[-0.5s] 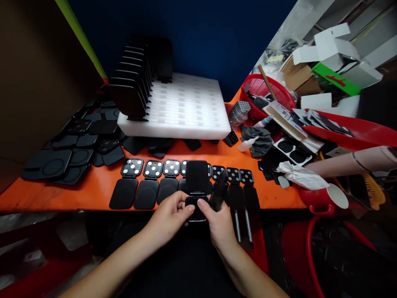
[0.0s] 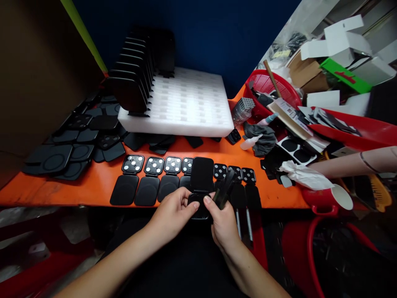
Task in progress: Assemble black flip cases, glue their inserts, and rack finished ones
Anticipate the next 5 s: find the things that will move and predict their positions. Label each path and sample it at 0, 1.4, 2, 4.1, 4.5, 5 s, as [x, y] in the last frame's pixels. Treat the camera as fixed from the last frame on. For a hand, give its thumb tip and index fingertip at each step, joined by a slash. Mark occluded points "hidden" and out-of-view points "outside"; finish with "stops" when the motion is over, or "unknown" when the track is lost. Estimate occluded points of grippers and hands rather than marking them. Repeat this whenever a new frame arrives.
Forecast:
black hinged flip case: [202, 189] [203, 188] [204, 187] [219, 186] [226, 188] [255, 221]
dark green flat tool: [225, 190] [226, 185] [228, 184] [293, 177] [301, 185] [301, 185]
left hand: [199, 202]/[195, 204] [193, 220]/[200, 189] [196, 215]/[198, 188] [223, 205]/[211, 188] [225, 201]/[216, 188] [238, 239]/[236, 228]
right hand: [206, 197]/[206, 199] [209, 192]/[209, 195] [211, 192]/[209, 194] [287, 180]/[289, 172] [231, 208]/[222, 205] [260, 204]/[251, 199]

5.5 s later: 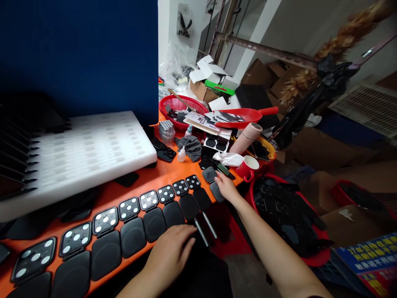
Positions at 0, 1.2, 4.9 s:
black hinged flip case: [213, 182] [202, 185] hidden
left hand: [193, 240]/[200, 231] [207, 225]/[206, 205] unknown
right hand: [216, 177]/[214, 171] [181, 186]/[175, 186] [184, 100]/[186, 96]

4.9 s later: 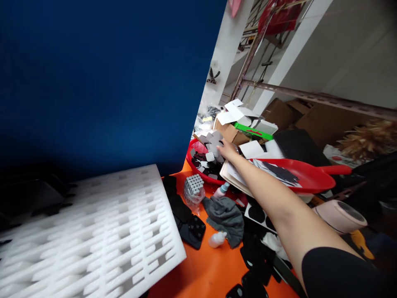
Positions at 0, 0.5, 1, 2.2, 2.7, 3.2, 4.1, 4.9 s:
small white glue bottle: [217, 239] [217, 239] [217, 239] [217, 239] [223, 243] [236, 231] [247, 251] [247, 251]
stack of thin grey-black inserts: [213, 143] [216, 143] [235, 156] [206, 287] [209, 289] [212, 281] [216, 271] [214, 270]
right hand: [217, 147]/[218, 141] [218, 139]/[218, 136] [245, 153]/[239, 152] [207, 294]/[203, 265] [224, 257]/[226, 239] [232, 239]/[232, 230] [218, 274]/[223, 242] [213, 274]/[211, 250]

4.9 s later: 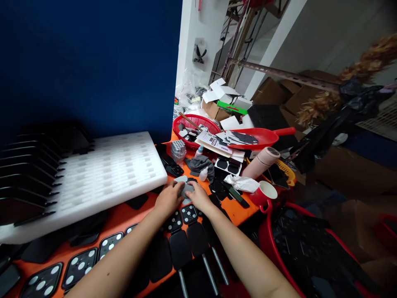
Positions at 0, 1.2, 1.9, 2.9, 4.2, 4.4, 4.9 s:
stack of thin grey-black inserts: [185, 188] [182, 188] [183, 186] [177, 191] stops
black square insert: hidden hidden hidden hidden [211, 204] [204, 210] [203, 209]
left hand: [182, 197]/[184, 183] [177, 197]/[177, 183] [176, 195]/[180, 188] [176, 211]/[177, 200] [225, 254]/[219, 228] [225, 254]/[217, 225] [224, 254]/[217, 226]
right hand: [187, 193]/[187, 183] [181, 197]/[184, 185] [187, 193]/[180, 189] [191, 184]/[190, 181] [214, 203]/[216, 204] [207, 206]/[210, 208] [206, 205]/[209, 209]

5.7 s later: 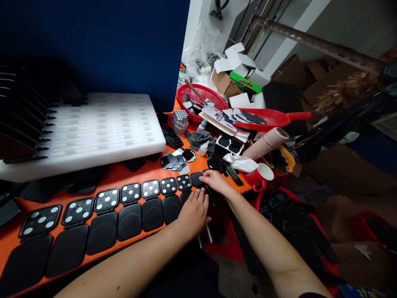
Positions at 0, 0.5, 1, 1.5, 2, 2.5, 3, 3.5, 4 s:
black square insert: hidden hidden hidden hidden hidden [174, 158] [187, 159] [181, 197] [182, 182]
left hand: [211, 219]/[208, 195] [211, 219]/[208, 195] [210, 220]/[207, 195] [212, 225]/[207, 196] [199, 221]/[199, 205] [194, 217]/[197, 205] [193, 218]/[198, 206] [183, 198]/[184, 204] [194, 218]/[195, 200]
right hand: [200, 178]/[204, 181] [198, 178]/[204, 180] [206, 189]/[198, 184] [200, 186]/[193, 183] [167, 165]/[168, 155] [179, 157]/[179, 154] [195, 153]/[197, 156] [190, 196]/[196, 195] [188, 181]/[194, 183]

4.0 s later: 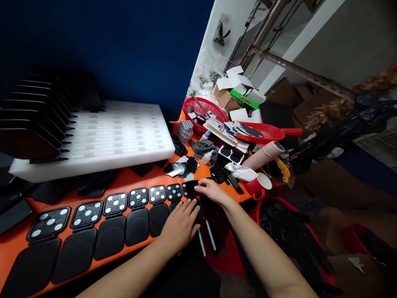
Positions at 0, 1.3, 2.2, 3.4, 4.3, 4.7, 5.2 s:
black square insert: [192, 188] [187, 188] stops
black square insert: hidden hidden hidden [195, 168] [181, 209] [177, 216] [176, 215]
left hand: [200, 224]/[201, 207] [199, 223]/[200, 208] [199, 224]/[200, 207] [180, 216]/[185, 209] [179, 211]/[177, 201] [174, 220]/[175, 209] [175, 222]/[175, 212]
right hand: [195, 188]/[199, 190] [190, 189]/[196, 192] [195, 195]/[189, 193] [195, 167]/[199, 171] [188, 200]/[186, 203] [183, 208]/[186, 213] [183, 207]/[185, 213]

